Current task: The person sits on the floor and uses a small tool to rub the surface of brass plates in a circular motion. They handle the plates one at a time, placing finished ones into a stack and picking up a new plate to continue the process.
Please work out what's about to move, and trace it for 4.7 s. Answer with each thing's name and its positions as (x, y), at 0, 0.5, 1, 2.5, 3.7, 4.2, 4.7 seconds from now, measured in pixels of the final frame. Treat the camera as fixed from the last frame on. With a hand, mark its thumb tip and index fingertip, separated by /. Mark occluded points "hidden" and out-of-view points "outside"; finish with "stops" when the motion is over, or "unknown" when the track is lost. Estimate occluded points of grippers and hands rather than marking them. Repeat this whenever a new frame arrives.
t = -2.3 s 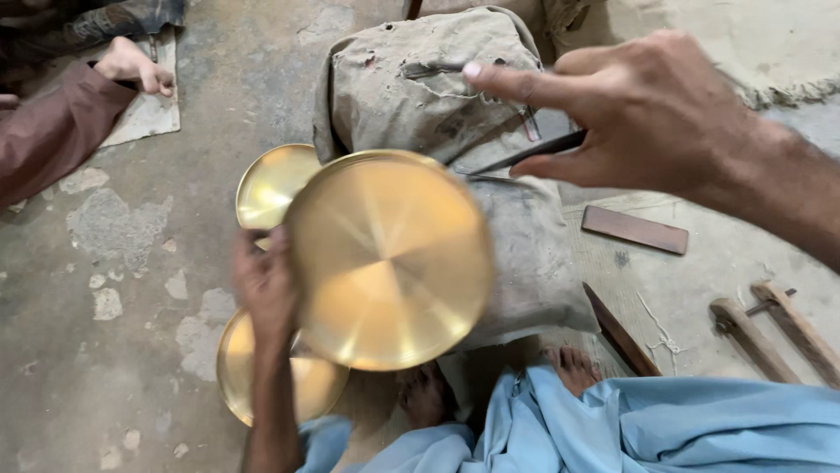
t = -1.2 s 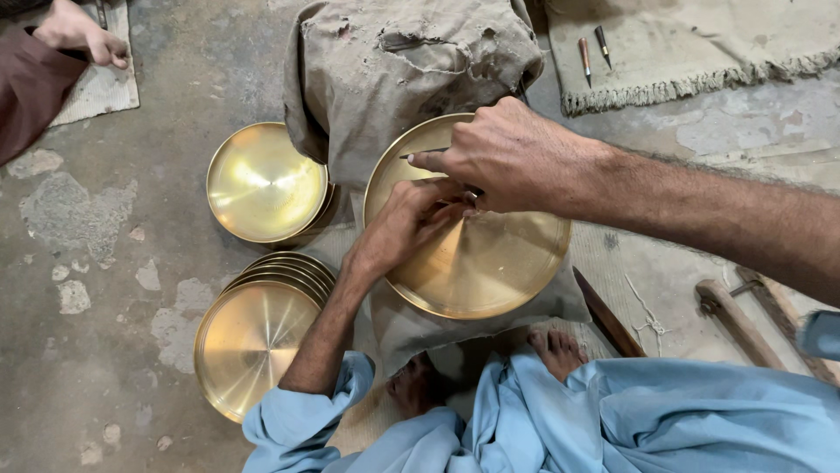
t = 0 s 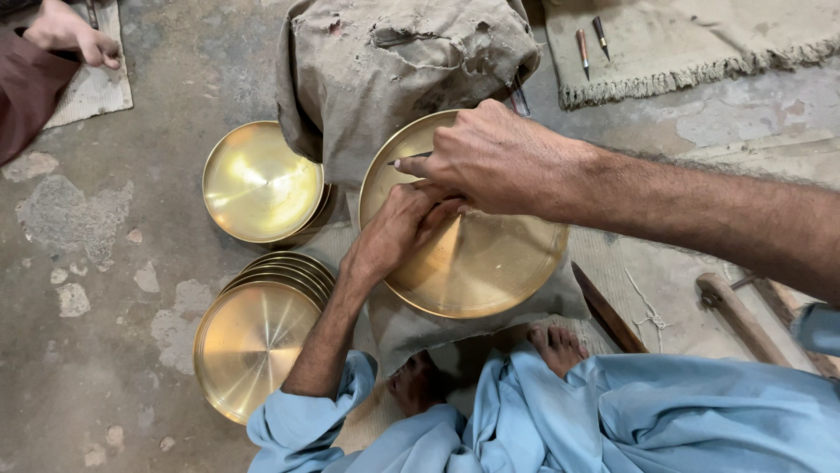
dark metal divider compass tool: (420, 158) (419, 160) (417, 163) (433, 139) (448, 188) (448, 189) (535, 229)
left hand: (462, 208)/(466, 198) (462, 211)/(465, 199) (462, 210)/(464, 200) (449, 222)/(438, 214) (457, 208)/(455, 187) (458, 209)/(456, 189) (460, 212)/(458, 194)
right hand: (458, 212)/(399, 161) (453, 209)/(395, 162) (456, 203)/(395, 164) (470, 188)/(468, 163) (451, 178)/(459, 160) (453, 174)/(465, 163) (454, 186)/(451, 154)

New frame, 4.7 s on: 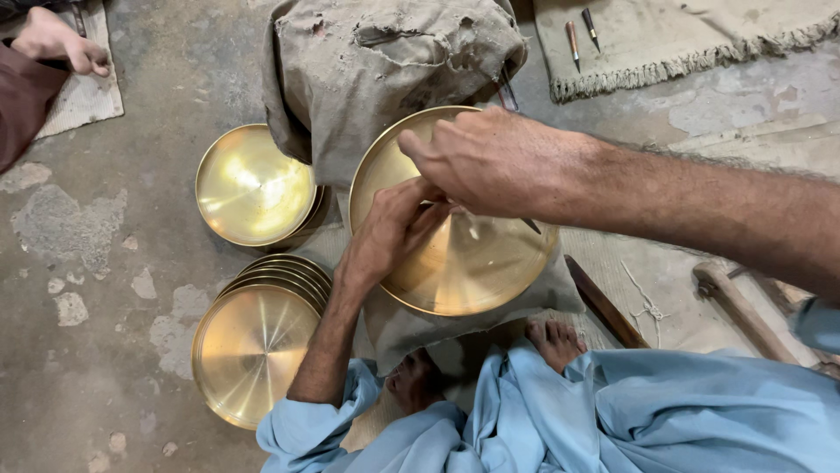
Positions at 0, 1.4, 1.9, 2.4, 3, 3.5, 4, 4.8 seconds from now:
round brass plate: (453, 212) (457, 209) (465, 211) (469, 207) stops
dark metal divider compass tool: (528, 223) (410, 157) (412, 150) (473, 191) (410, 165) (477, 186) (474, 193) (476, 195)
left hand: (453, 209)/(450, 191) (333, 172)/(331, 158) (369, 184)/(369, 167) (372, 198)/(367, 176) (374, 175)/(377, 160) (391, 246)/(385, 238) (380, 216)/(369, 206) (388, 240)/(383, 251)
right hand: (446, 183)/(441, 151) (423, 185)/(391, 150) (459, 179)/(407, 161) (481, 195)/(462, 130) (442, 172)/(454, 154) (487, 188)/(476, 130) (482, 185)/(425, 139) (485, 192)/(429, 140)

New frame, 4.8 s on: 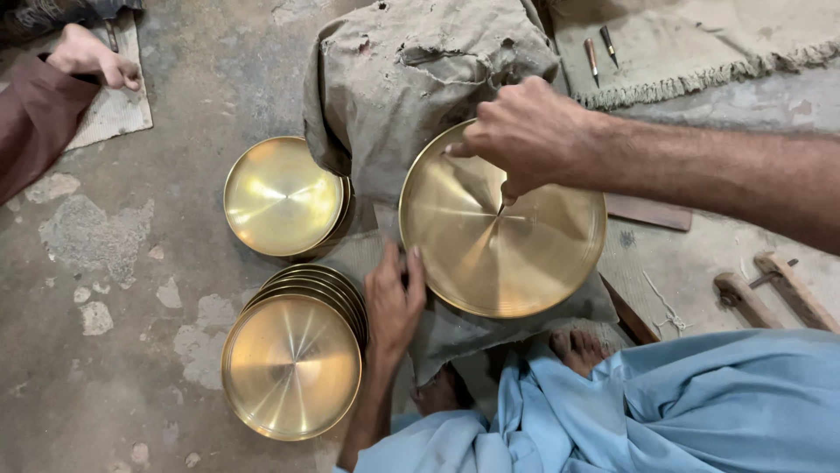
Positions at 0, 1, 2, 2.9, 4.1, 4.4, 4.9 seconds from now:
left hand: (417, 251)/(410, 261) (398, 213)/(388, 227) (404, 186)/(398, 197) (409, 234)/(408, 237) (400, 221)/(399, 229) (408, 184)/(404, 195) (418, 244)/(411, 256)
right hand: (513, 203)/(456, 153) (496, 194)/(455, 152) (501, 184)/(451, 155) (512, 209)/(471, 146) (504, 182)/(457, 146) (498, 196)/(452, 159) (525, 202)/(515, 131)

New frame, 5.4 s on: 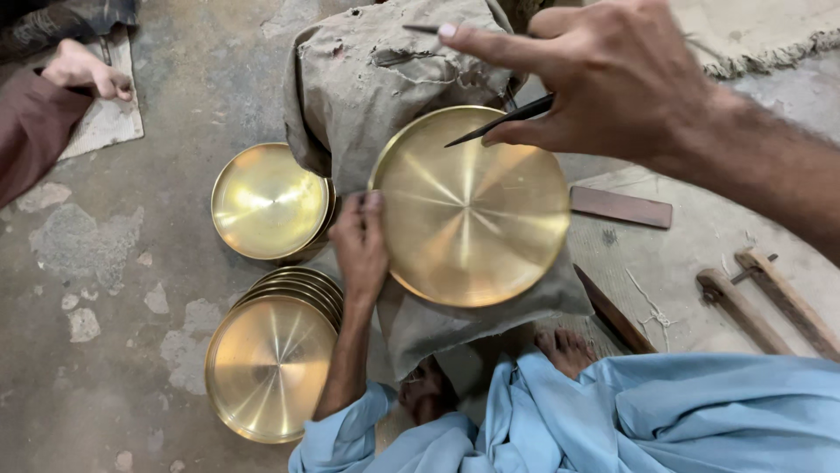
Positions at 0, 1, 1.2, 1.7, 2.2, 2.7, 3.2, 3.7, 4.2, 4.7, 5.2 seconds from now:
round brass plate: (469, 206) (263, 204) (271, 193) stops
round brass plate: (277, 368) (277, 368) (277, 368) (278, 368) (259, 374) (413, 237) (469, 218) stops
dark metal divider compass tool: (518, 114) (554, 133) (556, 134) (557, 134) (557, 137) (549, 140) (474, 156) (434, 165) (429, 165) (430, 169) (434, 163)
left hand: (374, 194)/(380, 205) (202, 210)/(210, 211) (220, 216)/(216, 209) (222, 335)/(216, 335) (175, 365)/(168, 363) (308, 221)/(312, 223) (403, 211)/(403, 199) (467, 221)/(470, 205) (466, 219)/(472, 205) (466, 221)/(472, 209) (357, 198)/(359, 189)
right hand: (498, 147)/(455, 42) (528, 169)/(484, 63) (532, 170)/(492, 71) (533, 171)/(498, 74) (532, 175)/(493, 74) (525, 183)/(475, 80) (494, 218)/(434, 164) (460, 216)/(414, 169) (455, 216)/(409, 176) (460, 215)/(407, 171) (450, 185)/(409, 163)

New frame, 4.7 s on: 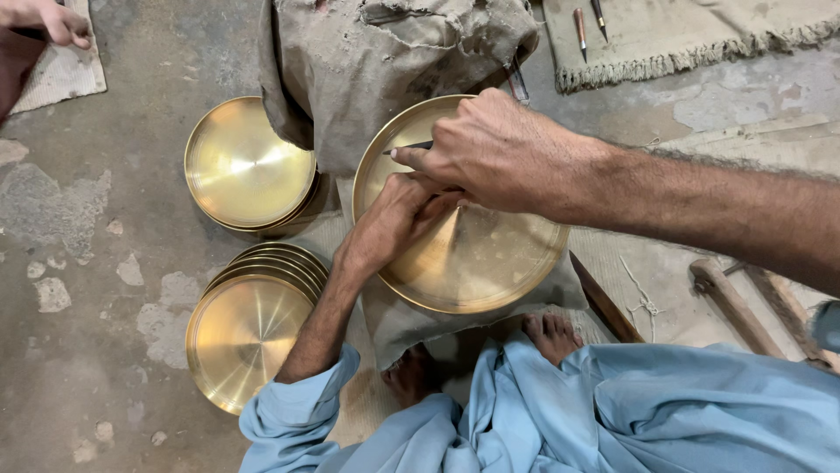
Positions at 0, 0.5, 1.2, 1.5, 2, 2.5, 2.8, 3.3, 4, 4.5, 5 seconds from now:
round brass plate: (461, 205) (464, 205) (474, 208) (476, 201) (477, 202) (479, 196) stops
dark metal divider compass tool: (423, 146) (427, 139) (469, 194) (480, 188) (473, 190) (484, 179) (476, 185) (482, 180) (485, 183) (427, 142) (487, 181)
left hand: (459, 204)/(466, 191) (342, 175)/(345, 164) (371, 181)/(371, 167) (383, 240)/(382, 222) (380, 158)/(378, 165) (381, 218)/(377, 233) (383, 164)/(372, 176) (386, 212)/(385, 218) (382, 212)/(384, 220) (366, 149)/(368, 167) (383, 165)/(377, 182)
right hand: (453, 197)/(398, 147) (443, 165)/(400, 138) (471, 184)/(409, 150) (490, 200)/(493, 126) (462, 144)/(430, 151) (494, 166)/(451, 124) (478, 163)/(438, 142) (495, 156)/(443, 131) (494, 195)/(447, 119) (465, 147)/(428, 148) (499, 182)/(454, 121)

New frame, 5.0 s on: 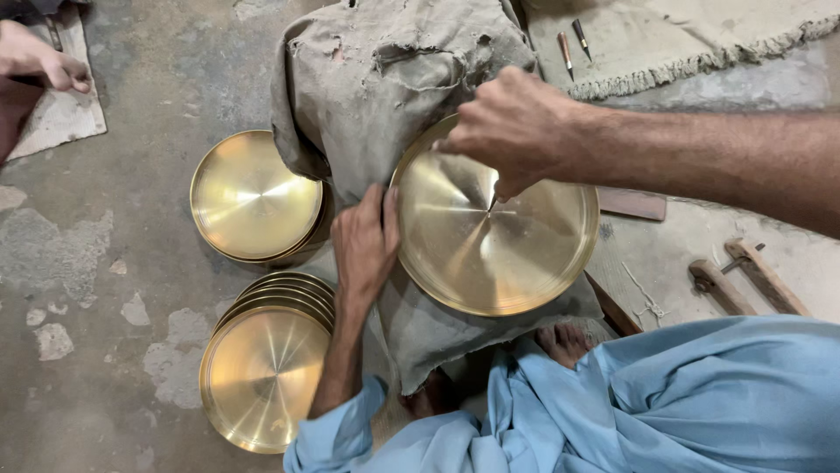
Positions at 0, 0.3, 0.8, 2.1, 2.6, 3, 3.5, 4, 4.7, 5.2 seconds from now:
round brass plate: (493, 213) (492, 209) (493, 209) (496, 203) (497, 212) (496, 207) (489, 207) (209, 236) (255, 197) (257, 197)
dark metal divider compass tool: (493, 200) (495, 197) (495, 197) (495, 193) (499, 201) (501, 201) (559, 97) (586, 104) (569, 125) (571, 129)
left hand: (392, 190)/(386, 207) (413, 256)/(406, 274) (394, 219)/(393, 227) (397, 216)/(394, 222) (406, 239)/(401, 244) (415, 249)/(406, 256) (387, 192)/(391, 186) (133, 299)/(147, 286) (197, 220)/(196, 207) (207, 342)/(202, 338)
right hand: (505, 200)/(457, 145) (510, 205)/(517, 138) (510, 210)/(451, 136) (499, 173)/(458, 143) (514, 208)/(470, 134) (522, 200)/(570, 158) (516, 139)/(524, 9) (547, 148)/(541, 17) (539, 164)/(512, 34) (543, 167)/(513, 42)

